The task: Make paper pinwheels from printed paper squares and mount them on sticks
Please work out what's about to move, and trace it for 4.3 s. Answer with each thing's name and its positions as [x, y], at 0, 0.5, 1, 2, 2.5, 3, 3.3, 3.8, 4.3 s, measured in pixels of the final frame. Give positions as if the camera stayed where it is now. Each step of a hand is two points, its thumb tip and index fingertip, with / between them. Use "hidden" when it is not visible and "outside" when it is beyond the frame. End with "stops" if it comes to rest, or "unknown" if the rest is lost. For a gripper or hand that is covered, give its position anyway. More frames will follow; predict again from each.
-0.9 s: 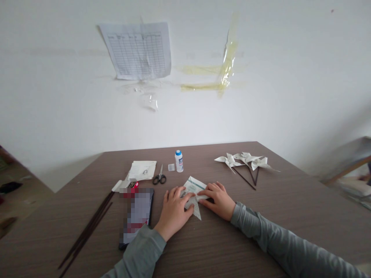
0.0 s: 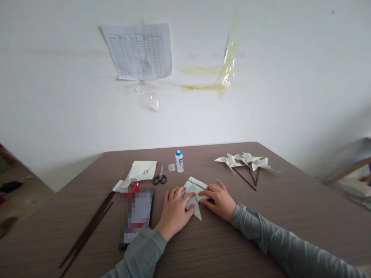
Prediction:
left hand: [190, 205]/[195, 195] [190, 205]/[195, 194] [190, 205]/[195, 194] [180, 199]/[189, 185] [190, 201]/[192, 189] [191, 206]/[194, 194] stops
right hand: [199, 200]/[195, 198] [199, 200]/[195, 197] [198, 201]/[195, 196] [207, 196]/[197, 196] [204, 200]/[197, 194] [204, 201]/[193, 195] [204, 200]/[194, 191] [206, 199]/[195, 191] [206, 198]/[195, 190]

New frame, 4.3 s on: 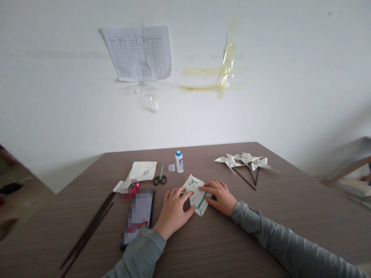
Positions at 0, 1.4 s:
left hand: [191, 206]/[193, 194] [185, 204]/[181, 193]
right hand: [206, 198]/[195, 190] [184, 172]/[172, 166]

